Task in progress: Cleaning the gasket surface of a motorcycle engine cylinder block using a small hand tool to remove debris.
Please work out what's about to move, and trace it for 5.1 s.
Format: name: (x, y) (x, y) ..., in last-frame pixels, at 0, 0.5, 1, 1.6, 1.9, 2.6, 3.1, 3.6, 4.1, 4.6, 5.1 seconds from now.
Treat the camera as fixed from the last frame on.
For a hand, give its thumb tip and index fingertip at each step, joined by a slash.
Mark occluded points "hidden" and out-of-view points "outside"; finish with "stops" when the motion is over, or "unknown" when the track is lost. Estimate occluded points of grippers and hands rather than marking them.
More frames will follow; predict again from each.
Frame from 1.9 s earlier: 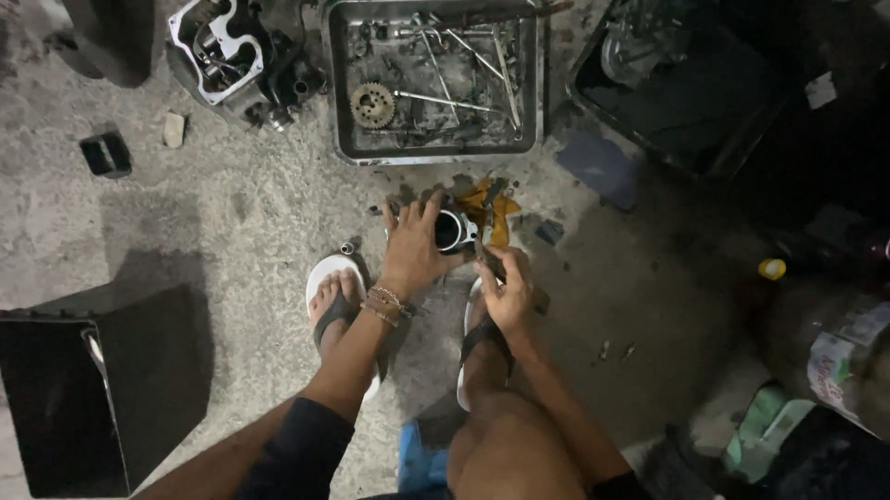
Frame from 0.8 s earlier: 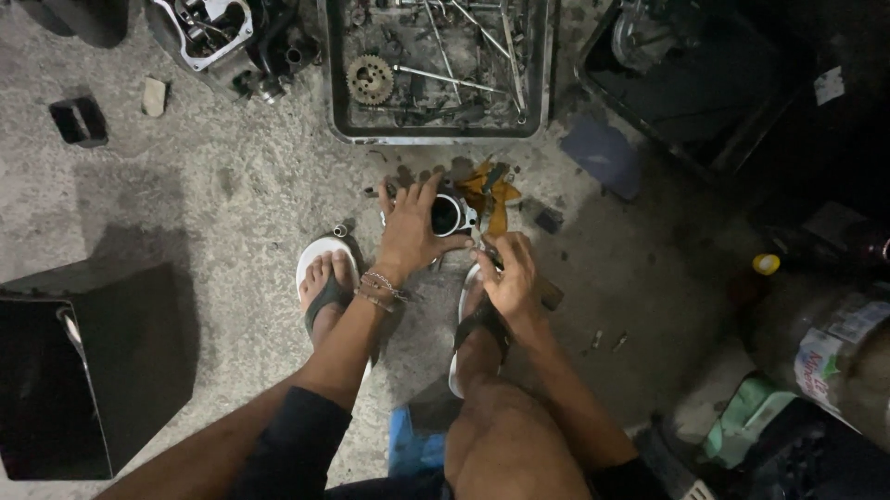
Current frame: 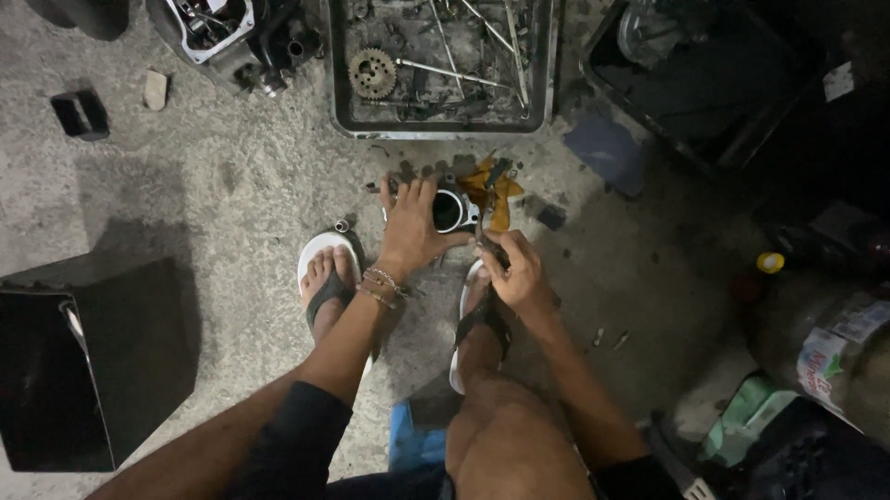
dark-handled scraper knife: (496, 254) (501, 251) (501, 251) (502, 250) (501, 251) (501, 250) (502, 250) (504, 249) (505, 245) (505, 245) (509, 229)
left hand: (472, 247)/(437, 180) (473, 247)/(438, 176) (473, 246)/(439, 176) (473, 243)/(439, 178) (475, 245)/(438, 179) (479, 240)/(438, 184) (476, 235)/(441, 183) (478, 239)/(438, 182) (478, 239)/(440, 175) (476, 233)/(441, 183) (472, 226)/(438, 181)
right hand: (476, 252)/(483, 236) (481, 242)/(487, 227) (481, 243)/(487, 232) (481, 242)/(485, 232) (480, 242)/(487, 233) (481, 239)/(489, 229) (481, 237)/(491, 235) (481, 235)/(486, 224) (480, 236)/(483, 224) (481, 235)/(484, 224) (491, 217)/(491, 207)

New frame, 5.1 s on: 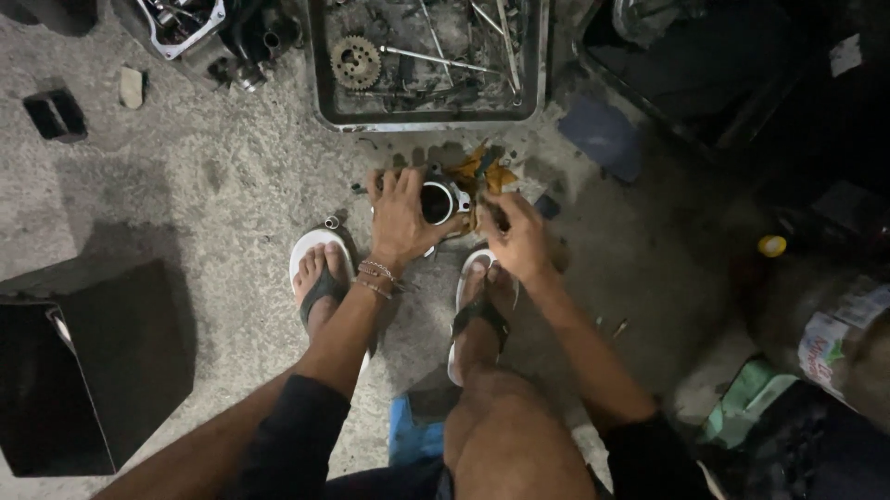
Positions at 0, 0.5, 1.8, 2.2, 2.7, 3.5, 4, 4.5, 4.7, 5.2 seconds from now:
dark-handled scraper knife: (501, 222) (507, 219) (504, 224) (505, 223) (504, 230) (506, 224) (506, 222) (504, 247) (505, 229) (505, 226)
left hand: (463, 219)/(426, 174) (462, 229)/(439, 167) stops

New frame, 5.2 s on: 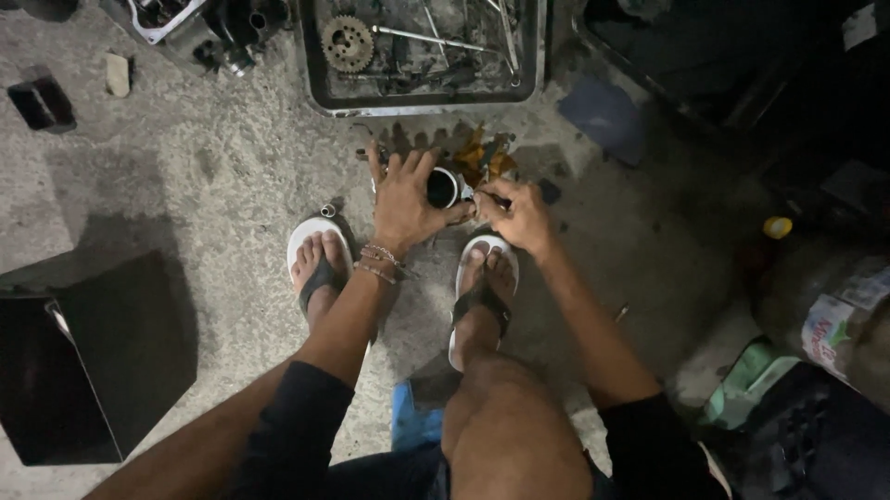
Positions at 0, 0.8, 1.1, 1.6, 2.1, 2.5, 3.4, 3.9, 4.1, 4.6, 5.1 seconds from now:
dark-handled scraper knife: (506, 211) (508, 236) (506, 217) (506, 227) (520, 254) (501, 227) (502, 244) (481, 277) (499, 262) (498, 246) (495, 244)
left hand: (468, 208)/(439, 152) (468, 211)/(437, 153) (468, 210)/(438, 153) (470, 210)/(441, 153) (466, 230)/(434, 157) (469, 215)/(439, 150) (465, 215)/(438, 151) (467, 203)/(433, 157) (461, 212)/(432, 156) (466, 221)/(432, 151) (466, 221)/(433, 153)
right hand: (478, 193)/(476, 193) (485, 194)/(486, 190) (480, 197)/(481, 194) (479, 198)/(479, 200) (502, 204)/(505, 201) (483, 200)/(484, 190) (490, 200)/(496, 200) (481, 253)/(488, 237) (507, 235)/(508, 227) (476, 231)/(476, 209) (473, 234)/(471, 212)

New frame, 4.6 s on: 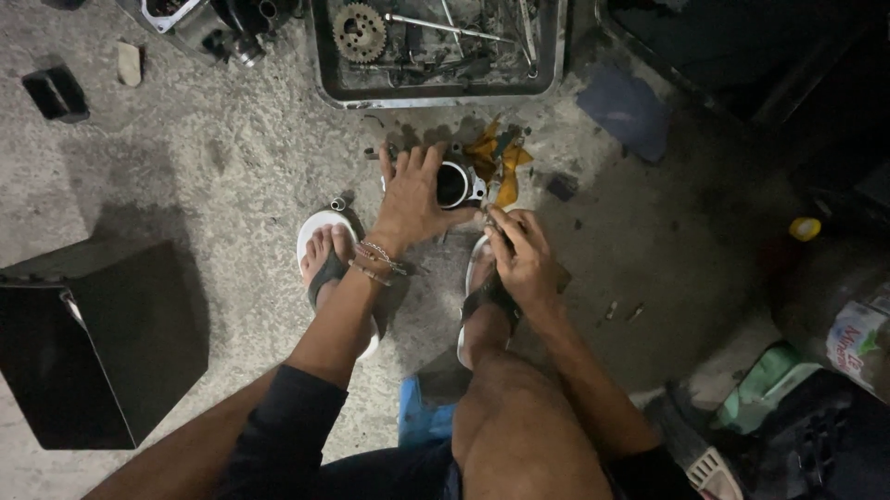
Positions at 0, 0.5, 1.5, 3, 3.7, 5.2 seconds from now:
dark-handled scraper knife: (509, 246) (507, 244) (506, 243) (514, 234) (516, 232) (516, 221)
right hand: (487, 230)/(487, 207) (483, 232)/(482, 210) (486, 232)/(487, 208) (488, 225)/(484, 204) (489, 228)/(483, 207) (498, 189)/(495, 189)

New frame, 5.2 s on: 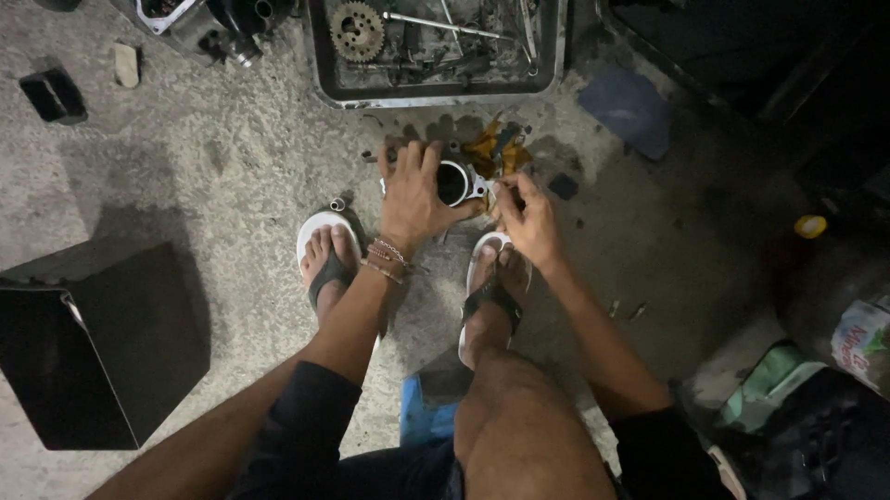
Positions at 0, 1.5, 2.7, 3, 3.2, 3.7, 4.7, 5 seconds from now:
dark-handled scraper knife: (517, 221) (506, 235) stops

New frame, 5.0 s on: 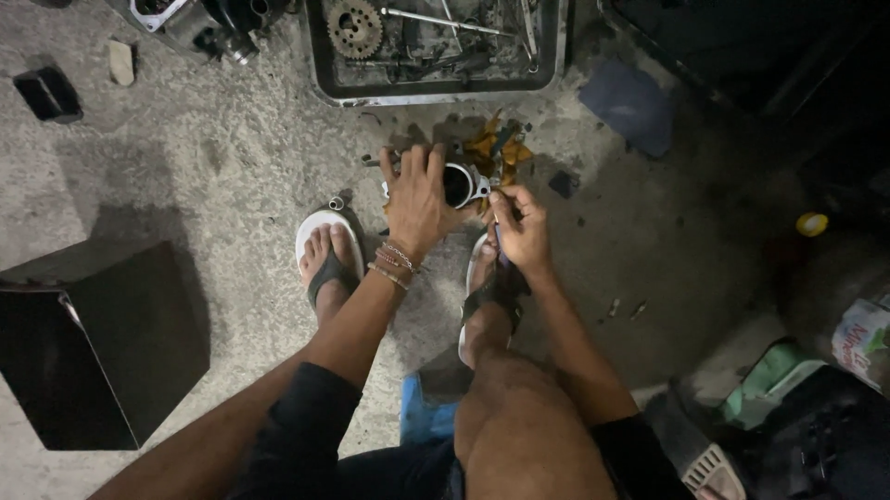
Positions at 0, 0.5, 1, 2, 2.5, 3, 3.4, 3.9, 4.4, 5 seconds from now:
metal engine cylinder block: (441, 187) (441, 186) (441, 194) (451, 209) stops
dark-handled scraper knife: (502, 237) (503, 236) (505, 254) (525, 229) (527, 223) (527, 223) (527, 219) stops
left hand: (480, 217)/(440, 149) (474, 214)/(440, 149) (482, 207)/(445, 133) (494, 215)/(459, 160) (490, 211)/(458, 164) (495, 208)/(455, 163) stops
right hand: (496, 195)/(492, 199) (493, 197)/(491, 196) (513, 211)/(520, 205) (491, 214)/(499, 202) (491, 211)/(500, 199) (491, 206)/(491, 177) (491, 207)/(489, 179) (494, 207)/(493, 183) stops

